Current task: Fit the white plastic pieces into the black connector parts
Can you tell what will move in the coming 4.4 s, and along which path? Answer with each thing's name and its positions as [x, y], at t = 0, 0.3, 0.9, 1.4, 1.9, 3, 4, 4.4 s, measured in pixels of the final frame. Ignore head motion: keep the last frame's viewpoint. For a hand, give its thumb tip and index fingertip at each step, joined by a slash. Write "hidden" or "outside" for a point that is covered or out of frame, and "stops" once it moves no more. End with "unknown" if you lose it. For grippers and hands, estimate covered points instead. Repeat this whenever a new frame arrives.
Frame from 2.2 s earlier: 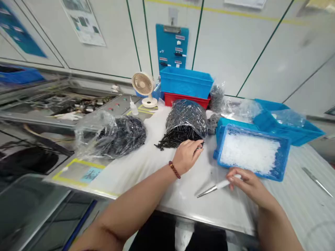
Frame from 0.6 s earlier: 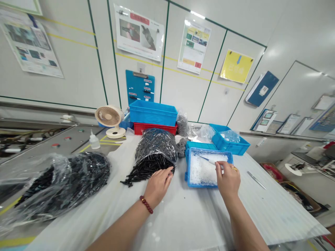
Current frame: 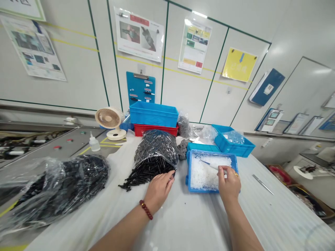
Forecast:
metal rod tool with white rings: [215, 167] [214, 167] [216, 168] [215, 167] [216, 167] [189, 188] [215, 169] [214, 168]
left hand: [172, 179]/[175, 173] [172, 178]/[175, 173] [171, 179]/[174, 172] [172, 179]/[174, 173] [171, 178]/[174, 173] [183, 193]/[184, 184] [178, 186]/[179, 174] [178, 186]/[180, 176]
right hand: [220, 167]/[219, 168] [221, 167]/[219, 168] [223, 168]/[221, 171] [216, 167]/[215, 167] [226, 167]/[222, 170] [198, 184]/[197, 191] [220, 170]/[218, 171] [217, 167]/[215, 168]

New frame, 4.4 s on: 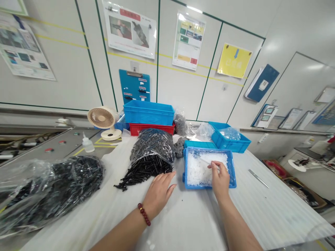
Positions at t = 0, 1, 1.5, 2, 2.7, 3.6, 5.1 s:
metal rod tool with white rings: [210, 165] [214, 164] [210, 165] [209, 164] [210, 165] [181, 189] [194, 184]
left hand: [175, 183]/[177, 173] [174, 182]/[176, 173] [174, 182]/[175, 172] [174, 182]/[176, 173] [172, 180]/[173, 171] [179, 191]/[175, 192] [143, 200]/[148, 192]
right hand: [213, 163]/[211, 164] [218, 163]/[216, 166] [217, 164]/[215, 168] [212, 162]/[210, 165] [220, 166]/[218, 168] [190, 183]/[190, 185] [194, 182]/[191, 178]

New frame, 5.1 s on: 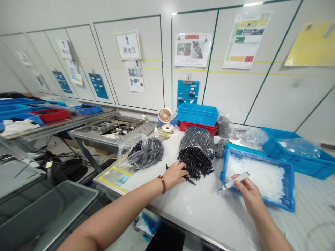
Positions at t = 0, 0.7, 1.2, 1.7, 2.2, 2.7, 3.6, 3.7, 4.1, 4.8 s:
metal rod tool with white rings: [233, 183] [212, 168] [213, 178] [210, 183] [209, 187] [208, 186] [209, 186] [209, 186] [210, 187] [209, 182]
handful of black connector parts: hidden [192, 161] [192, 170] [198, 176] [198, 182] [198, 180] [199, 181] [199, 180] [198, 181] [193, 181]
left hand: [186, 180]/[190, 175] [195, 162]/[196, 161] [194, 170]/[196, 170] [197, 177]/[199, 179] [201, 182]/[201, 184] [200, 181]/[202, 181] [199, 181]/[202, 182] [199, 180]/[202, 182] [199, 181]/[202, 182] [191, 182]/[191, 184]
right hand: [234, 180]/[231, 177] [210, 168]/[208, 174] [208, 175]/[215, 185] [207, 182]/[213, 190] [204, 186]/[211, 192] [205, 185]/[211, 191] [204, 185]/[212, 191] [204, 186]/[212, 192] [202, 185]/[213, 192] [207, 181]/[208, 187]

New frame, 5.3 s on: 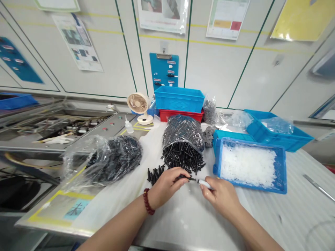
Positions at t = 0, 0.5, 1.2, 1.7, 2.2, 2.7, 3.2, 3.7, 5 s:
metal rod tool with white rings: [206, 184] [203, 188] [201, 189] [202, 190] [204, 188] [202, 183] [204, 184] [204, 186] [202, 189]
handful of black connector parts: [185, 177] [187, 185] [187, 185] [188, 186] [187, 185] [177, 177] [178, 173] [180, 180] [183, 185]
left hand: [186, 178]/[189, 178] [190, 188]/[189, 187] [191, 189]/[193, 187] [192, 188]/[194, 188] [191, 188]/[193, 186] [178, 176]/[183, 173] [182, 173]/[185, 173] [188, 180]/[189, 182] [190, 186]/[193, 187]

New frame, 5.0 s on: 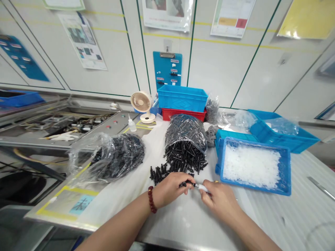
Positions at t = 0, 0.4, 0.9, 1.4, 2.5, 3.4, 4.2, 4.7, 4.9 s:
metal rod tool with white rings: [204, 188] [205, 189] [207, 187] [209, 179] [203, 194] [206, 187] stops
handful of black connector parts: [186, 183] [187, 185] [185, 182] [186, 197] [185, 183] [184, 178] [188, 182] stops
left hand: [193, 185]/[196, 186] [194, 187]/[196, 187] [192, 183]/[195, 182] [185, 199]/[193, 202] [196, 190]/[192, 191] [193, 181]/[193, 182] [195, 185]/[198, 185] [193, 184]/[196, 186] [194, 185]/[196, 188]
right hand: [203, 189]/[206, 194] [200, 188]/[208, 195] [202, 186]/[210, 193] [207, 179]/[208, 183] [201, 194]/[206, 202] [204, 187]/[208, 195] [202, 189]/[204, 194] [203, 189]/[207, 196] [200, 188]/[208, 196]

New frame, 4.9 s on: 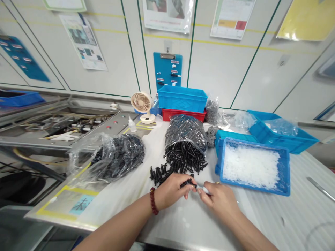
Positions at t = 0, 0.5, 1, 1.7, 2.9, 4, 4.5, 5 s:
metal rod tool with white rings: [206, 190] [208, 184] [205, 181] [204, 187] [203, 189] [208, 188] hidden hidden
handful of black connector parts: [187, 183] [179, 170] [189, 178] [185, 181] [185, 182] [181, 173] [66, 141] [88, 150]
left hand: [194, 185]/[196, 188] [187, 175]/[185, 171] [191, 182]/[190, 185] [191, 182]/[193, 181] [192, 185]/[194, 187] [190, 175]/[191, 175] [86, 138]/[88, 142] [96, 161]/[108, 152]
right hand: [200, 188]/[208, 196] [204, 184]/[209, 191] [205, 182]/[203, 185] [204, 187]/[205, 192] [204, 190]/[204, 195] [201, 186]/[208, 195] unknown

